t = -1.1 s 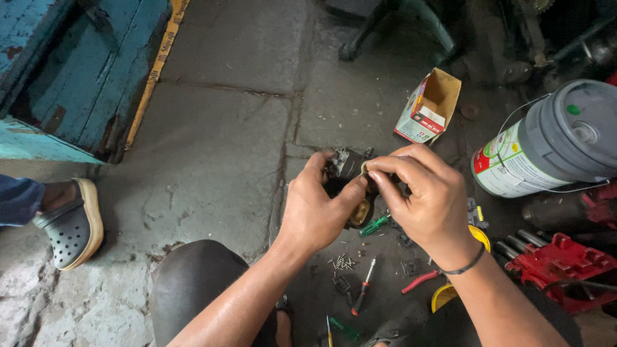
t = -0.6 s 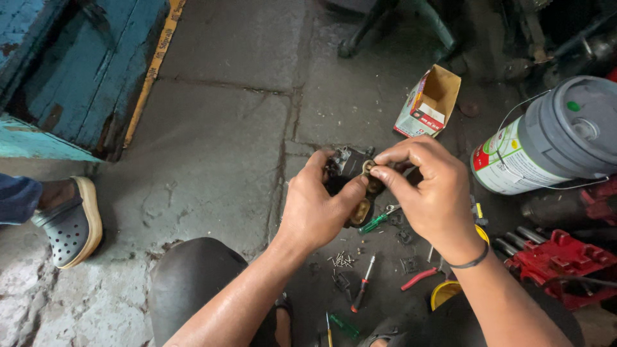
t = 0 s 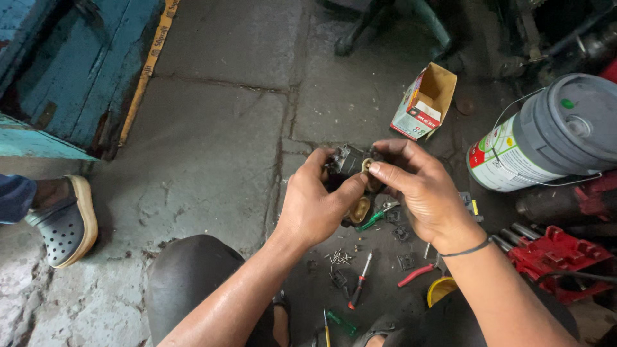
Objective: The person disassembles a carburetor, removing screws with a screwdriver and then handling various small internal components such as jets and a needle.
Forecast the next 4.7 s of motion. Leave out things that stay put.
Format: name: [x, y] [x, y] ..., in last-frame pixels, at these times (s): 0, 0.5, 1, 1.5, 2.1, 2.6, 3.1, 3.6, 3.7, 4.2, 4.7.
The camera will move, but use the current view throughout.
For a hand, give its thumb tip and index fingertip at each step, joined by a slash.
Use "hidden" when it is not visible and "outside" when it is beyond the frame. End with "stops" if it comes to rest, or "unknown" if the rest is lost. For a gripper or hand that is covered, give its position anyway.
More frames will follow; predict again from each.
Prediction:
left hand: [360, 178]/[343, 163] [366, 181]/[343, 166] [365, 180]/[339, 159] [366, 181]/[337, 146] [364, 183]/[349, 162] [359, 175]/[355, 164] [361, 180]/[351, 169] [363, 185]/[350, 167] [363, 183]/[351, 164] [360, 184]/[348, 167] [345, 170]/[351, 180]
right hand: [378, 167]/[376, 149] [376, 170]/[379, 150] [379, 170]/[385, 162] [379, 170]/[385, 164] [381, 168]/[379, 154] [391, 156]/[373, 157] [379, 166]/[374, 161] [380, 174]/[371, 161] [380, 176]/[371, 161] [384, 177]/[366, 159] [382, 162]/[367, 159]

